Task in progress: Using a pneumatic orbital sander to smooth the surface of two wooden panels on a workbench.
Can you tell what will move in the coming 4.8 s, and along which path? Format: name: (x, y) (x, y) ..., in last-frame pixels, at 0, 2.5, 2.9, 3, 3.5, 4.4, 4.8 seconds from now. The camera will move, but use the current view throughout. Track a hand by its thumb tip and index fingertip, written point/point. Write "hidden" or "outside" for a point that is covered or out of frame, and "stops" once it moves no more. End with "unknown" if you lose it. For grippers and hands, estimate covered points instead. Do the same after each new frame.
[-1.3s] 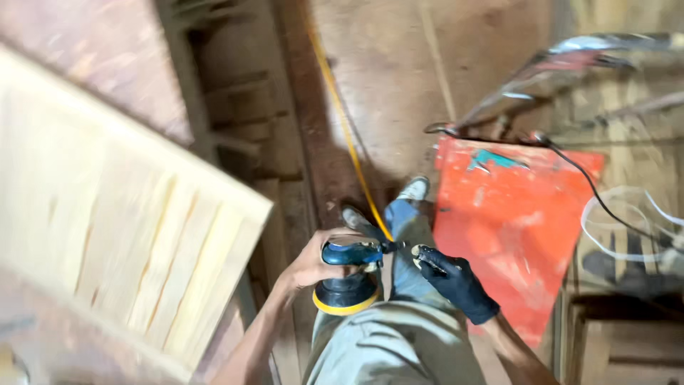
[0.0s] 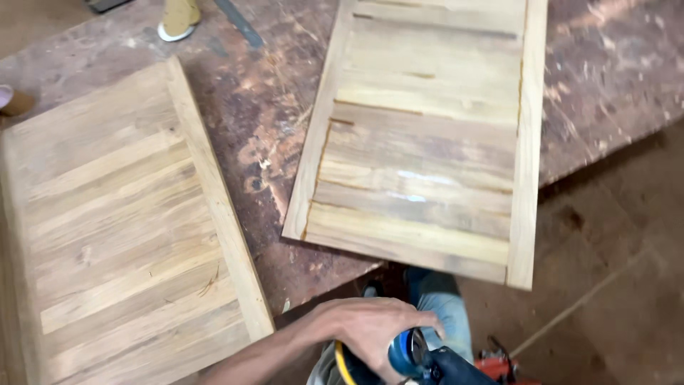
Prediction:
blue and black pneumatic orbital sander with yellow hose: (387, 359) hidden hidden hidden hidden (464, 176) (464, 176)
stack of tan and white sanding discs: (178, 18) (178, 18) (178, 18) (187, 29) (184, 3) (298, 186) (295, 194)
white sanding disc with six holes: hidden hidden hidden hidden hidden (370, 170) (382, 194)
left hand: (399, 382)/(439, 341) (200, 52)/(179, 36) (201, 41)/(187, 28) (191, 46)/(188, 48) (197, 39)/(179, 29) (285, 198)/(290, 190) (272, 199)/(271, 194)

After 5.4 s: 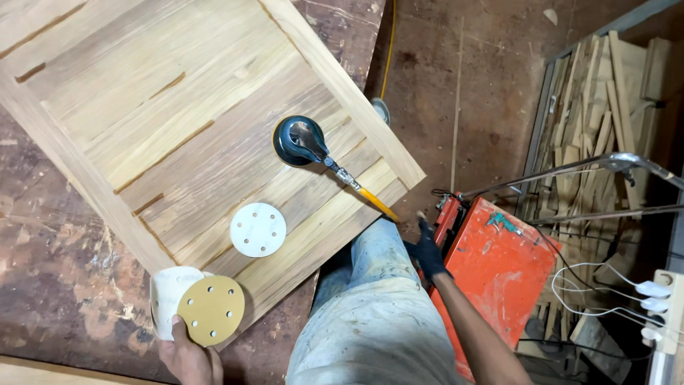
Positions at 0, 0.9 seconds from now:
stack of tan and white sanding discs: (200, 306) (265, 367)
left hand: (175, 317)/(170, 306) (251, 369)/(241, 351)
right hand: (398, 238)/(420, 214) (394, 234)/(411, 236)

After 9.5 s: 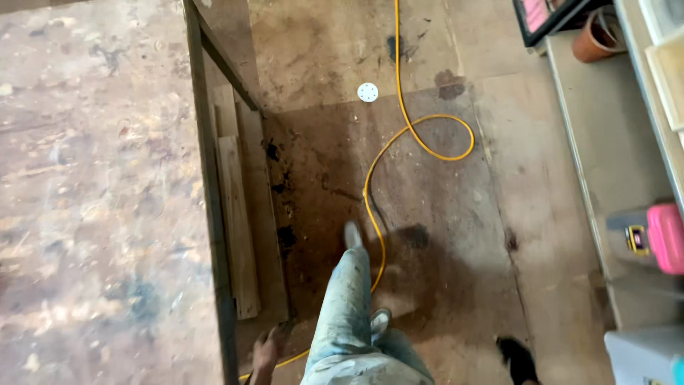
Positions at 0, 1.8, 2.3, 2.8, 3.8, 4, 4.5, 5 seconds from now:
white sanding disc with six holes: (368, 92) (366, 88) (349, 208) outside outside outside outside outside

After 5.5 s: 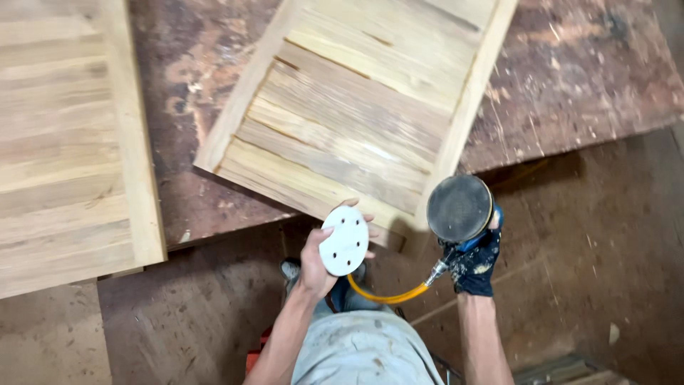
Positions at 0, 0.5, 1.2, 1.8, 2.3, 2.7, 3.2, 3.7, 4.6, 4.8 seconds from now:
blue and black pneumatic orbital sander with yellow hose: (464, 214) (435, 270) (409, 279) (383, 294) (324, 277) (343, 239) (399, 204) (359, 188) (250, 167) (260, 168)
white sanding disc with six holes: (343, 241) (396, 272) hidden hidden hidden hidden hidden hidden hidden hidden
left hand: (326, 227)/(353, 202) (391, 245)/(415, 234) (391, 258)/(414, 249) (394, 254)/(416, 245) (296, 258)/(310, 248) (216, 188)/(223, 183) (149, 167)/(149, 161) (159, 174)/(159, 167) (113, 173)/(104, 171) (115, 172)/(104, 171)
right hand: (489, 211)/(482, 201) (441, 279)/(479, 247) (420, 301)/(456, 271) (398, 308)/(426, 290) (303, 275)/(336, 243) (314, 227)/(340, 210) (374, 191)/(402, 180) (329, 175)/(353, 158) (204, 164)/(210, 136) (216, 166)/(226, 140)

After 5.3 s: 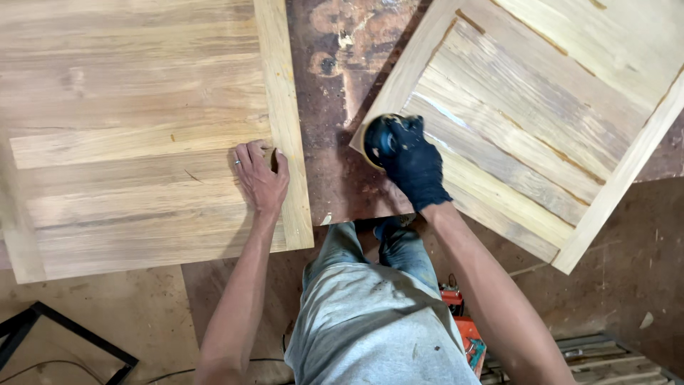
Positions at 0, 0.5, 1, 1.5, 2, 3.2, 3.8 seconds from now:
blue and black pneumatic orbital sander with yellow hose: (386, 140) (377, 125) (377, 160) (382, 161) (451, 170) (446, 158) (391, 185)
framed wooden panel with glue lines: (540, 86) (540, 86) (540, 86) (540, 86) (540, 86) (546, 118) (528, 129)
left hand: (276, 152)/(267, 150) (277, 152)/(268, 148) (280, 152)/(271, 150) (281, 154)/(272, 148) (288, 150)/(283, 145) (379, 187)/(372, 165) (214, 119)/(212, 113)
right hand: (375, 153)/(387, 119) (367, 139)/(383, 106) (374, 176)/(375, 144) (382, 180)/(381, 152) (445, 189)/(458, 162) (433, 173)/(450, 144) (380, 191)/(398, 169)

